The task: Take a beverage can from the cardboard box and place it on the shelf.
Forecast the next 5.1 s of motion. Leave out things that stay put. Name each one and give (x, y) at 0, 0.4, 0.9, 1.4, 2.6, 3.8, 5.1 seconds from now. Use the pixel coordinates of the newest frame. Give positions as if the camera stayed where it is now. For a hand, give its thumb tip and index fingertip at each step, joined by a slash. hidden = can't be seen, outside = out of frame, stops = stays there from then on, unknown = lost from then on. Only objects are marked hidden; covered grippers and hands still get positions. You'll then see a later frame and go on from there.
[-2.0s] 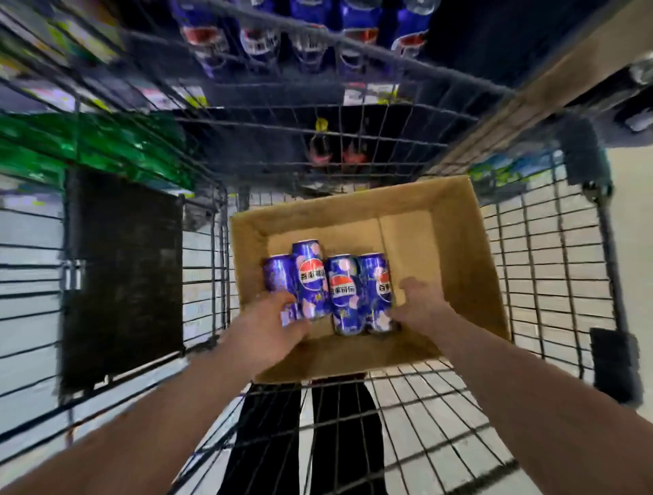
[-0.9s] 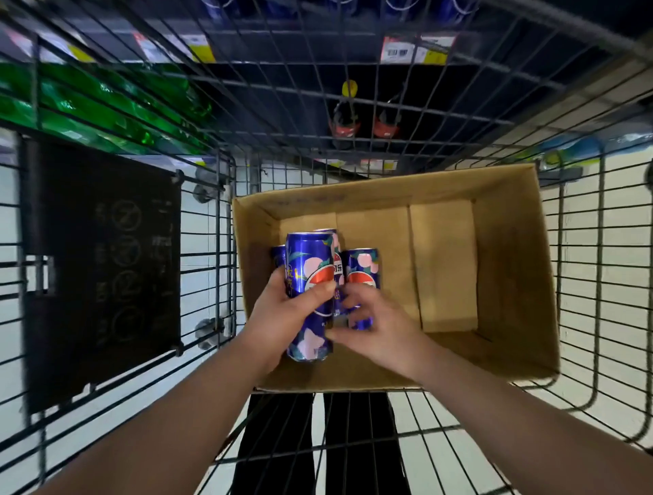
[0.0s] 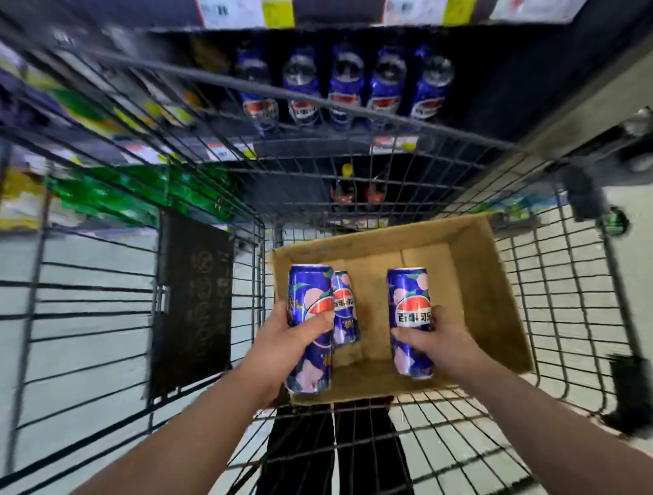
blue peach Pepsi can: (310, 329) (309, 312) hidden hidden hidden hidden hidden
blue peach Pepsi can: (411, 322) (465, 339) hidden hidden hidden hidden hidden
left hand: (333, 316)/(318, 301) (350, 295)/(327, 264) unknown
right hand: (389, 335)/(410, 314) (418, 353)/(455, 313) unknown

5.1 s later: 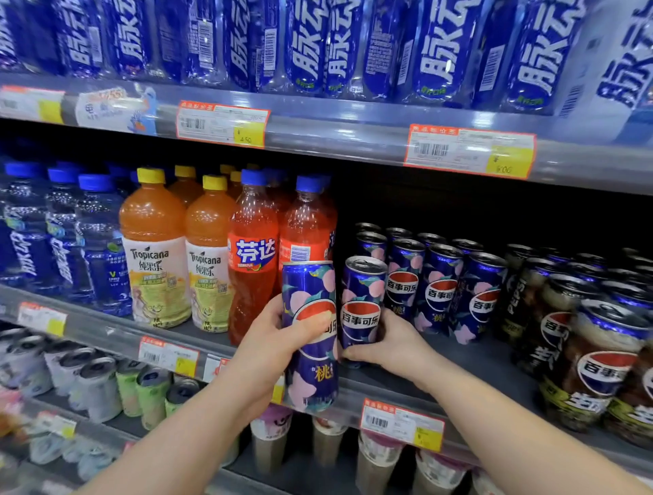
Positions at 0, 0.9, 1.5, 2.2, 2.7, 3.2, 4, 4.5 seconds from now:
blue peach Pepsi can: (310, 336) (444, 330) (418, 319) (411, 323) stops
left hand: (330, 323)/(323, 294) (462, 339)/(447, 301) (373, 327)/(349, 276) (375, 337)/(353, 284) (375, 346)/(347, 285) (375, 346)/(346, 286) (374, 346)/(359, 297) (376, 345)/(355, 291)
right hand: (339, 355)/(352, 313) (442, 368)/(438, 319) (404, 356)/(415, 311) (397, 365)/(404, 318) (418, 356)/(411, 305) (386, 239)/(386, 221) (362, 260)/(362, 230) (374, 268)/(360, 246)

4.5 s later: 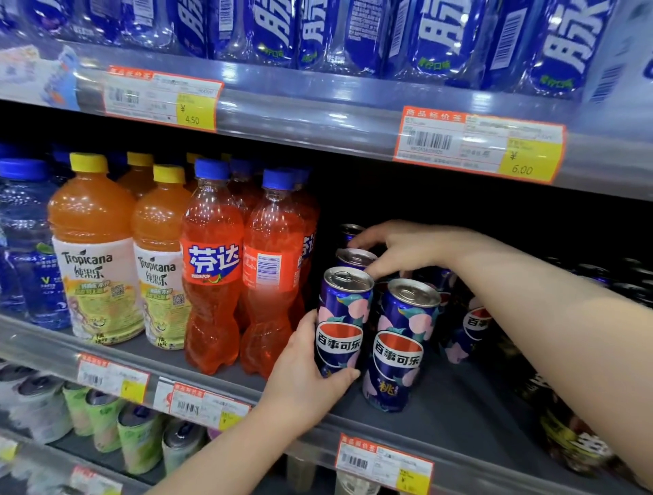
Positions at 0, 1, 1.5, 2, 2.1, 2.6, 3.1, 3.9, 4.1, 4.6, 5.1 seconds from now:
blue peach Pepsi can: (452, 297) (452, 297) (452, 297) (452, 297) (452, 297) (443, 298) (441, 299) (446, 319) stops
blue peach Pepsi can: (468, 322) (468, 322) (468, 322) (468, 322) (468, 322) (468, 322) (468, 322) (478, 313) (477, 314) (491, 339) (492, 338)
right hand: (358, 279)/(344, 251) (384, 272)/(385, 240) (394, 281)/(382, 246) (405, 280)/(387, 255) (414, 271)/(395, 242) (425, 284)/(424, 252) (431, 288)/(430, 241) (482, 299)/(461, 246) (478, 303)/(462, 255) (493, 323)/(475, 266) (477, 312)/(462, 260)

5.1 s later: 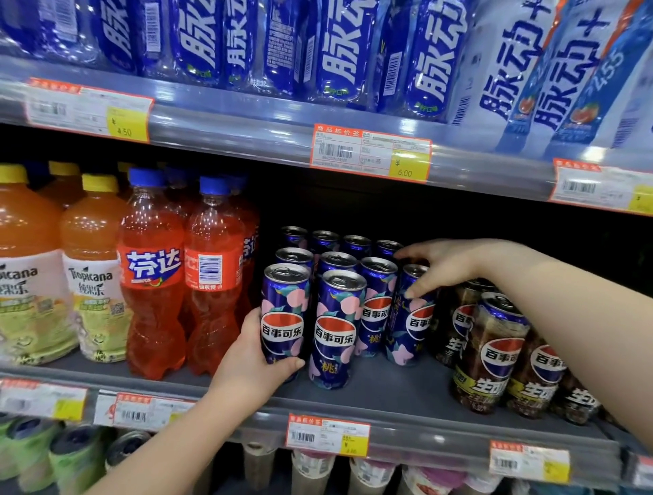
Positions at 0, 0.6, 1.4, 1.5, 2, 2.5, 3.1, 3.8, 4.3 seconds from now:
blue peach Pepsi can: (356, 246) (356, 246) (356, 246) (356, 246) (356, 246) (360, 247) (366, 248) (370, 251) (370, 251)
blue peach Pepsi can: (388, 250) (388, 250) (388, 250) (388, 250) (388, 250) (388, 250) (391, 251) (394, 253) (401, 255)
right hand: (401, 293)/(390, 251) (293, 234)/(292, 210) (296, 260)/(284, 241) (301, 261)/(284, 231) (325, 254)/(316, 234) (341, 259)/(321, 235) (363, 260)/(348, 239) (385, 250)/(374, 235) (402, 267)/(390, 246)

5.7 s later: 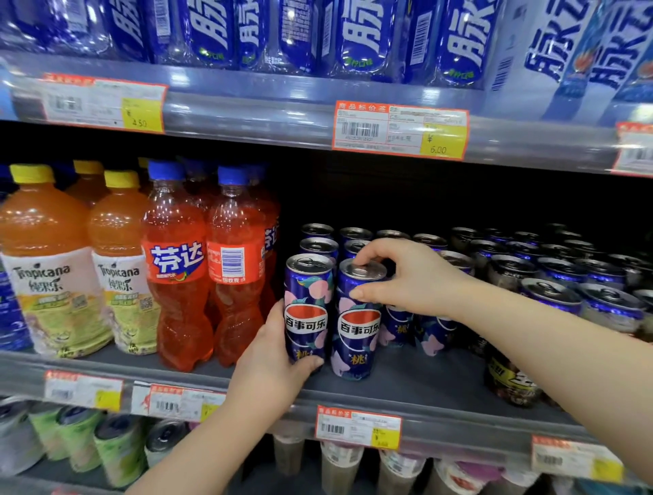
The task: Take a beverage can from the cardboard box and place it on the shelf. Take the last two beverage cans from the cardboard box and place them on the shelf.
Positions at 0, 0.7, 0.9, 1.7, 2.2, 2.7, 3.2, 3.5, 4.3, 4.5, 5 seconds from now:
left hand: (321, 358)/(293, 289) (317, 362)/(296, 289) (319, 364)/(298, 290) outside unknown
right hand: (346, 289)/(347, 259) (345, 293)/(341, 263) (347, 295)/(343, 266) outside unknown

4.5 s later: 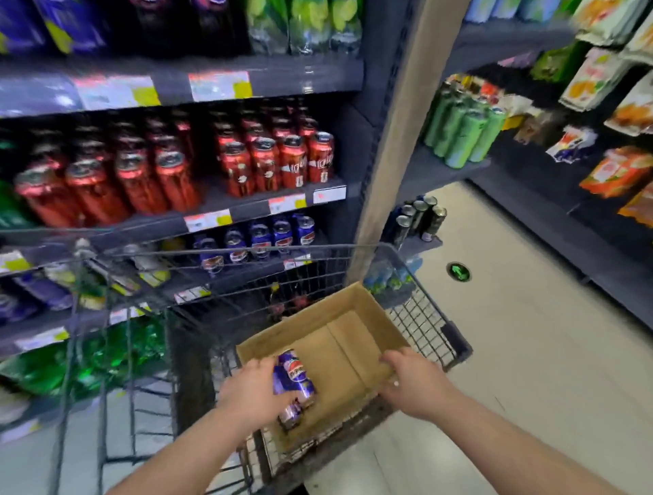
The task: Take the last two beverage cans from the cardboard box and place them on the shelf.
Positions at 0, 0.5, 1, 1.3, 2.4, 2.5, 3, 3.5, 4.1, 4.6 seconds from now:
blue peach Pepsi can: (285, 398) (285, 398) (280, 386) (291, 389) (190, 331) (138, 350) hidden hidden hidden hidden
blue peach Pepsi can: (297, 376) (297, 376) (299, 375) (336, 361) (245, 284) (207, 281) outside hidden hidden hidden
left hand: (299, 388)/(278, 361) (296, 383)/(283, 376) (294, 388)/(282, 381) (306, 384)/(274, 394) (225, 318)/(191, 332) (176, 335)/(138, 346) unknown
right hand: (372, 384)/(377, 356) (318, 372)/(321, 364) (293, 389)/(303, 380) (330, 377)/(334, 365) (241, 310)/(246, 289) (204, 311)/(208, 287) unknown

